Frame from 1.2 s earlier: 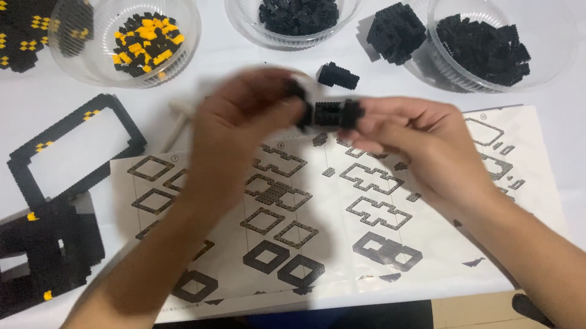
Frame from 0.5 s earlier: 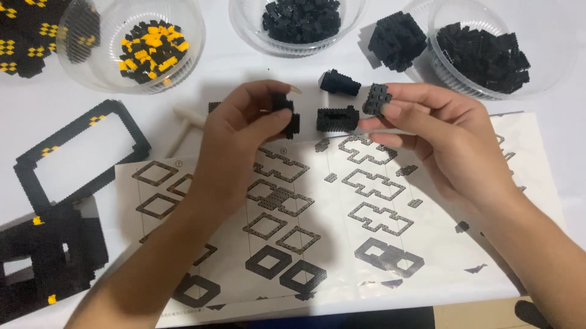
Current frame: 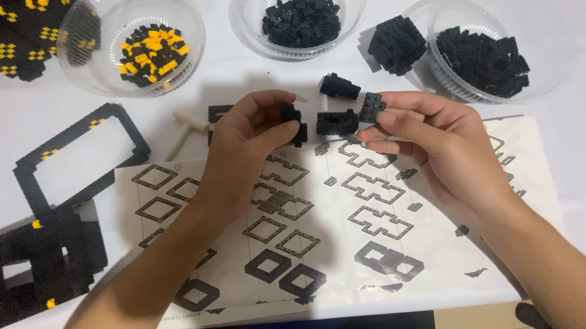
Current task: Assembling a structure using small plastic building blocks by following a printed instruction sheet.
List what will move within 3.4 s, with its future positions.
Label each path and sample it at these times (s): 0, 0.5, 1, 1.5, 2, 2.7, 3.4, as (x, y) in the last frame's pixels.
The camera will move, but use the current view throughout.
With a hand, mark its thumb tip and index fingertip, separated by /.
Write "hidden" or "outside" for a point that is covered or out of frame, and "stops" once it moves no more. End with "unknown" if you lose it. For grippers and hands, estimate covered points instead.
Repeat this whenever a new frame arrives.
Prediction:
black cross-shaped block assembly: (294, 125) (300, 129) (306, 132) (335, 137) (337, 140) (334, 138) (309, 123)
small black studded block piece: (372, 108) (368, 112) (363, 120) (354, 129) (353, 131) (354, 129) (362, 118)
left hand: (296, 128)/(297, 102) (307, 134)/(303, 108) (312, 137)/(308, 112) (334, 148)/(333, 115) (332, 153)/(338, 114) (330, 149)/(333, 117) (309, 129)/(303, 100)
right hand: (387, 120)/(379, 104) (382, 124)/(372, 98) (376, 136)/(368, 111) (362, 143)/(352, 122) (360, 147)/(353, 127) (364, 141)/(354, 121) (373, 129)/(369, 113)

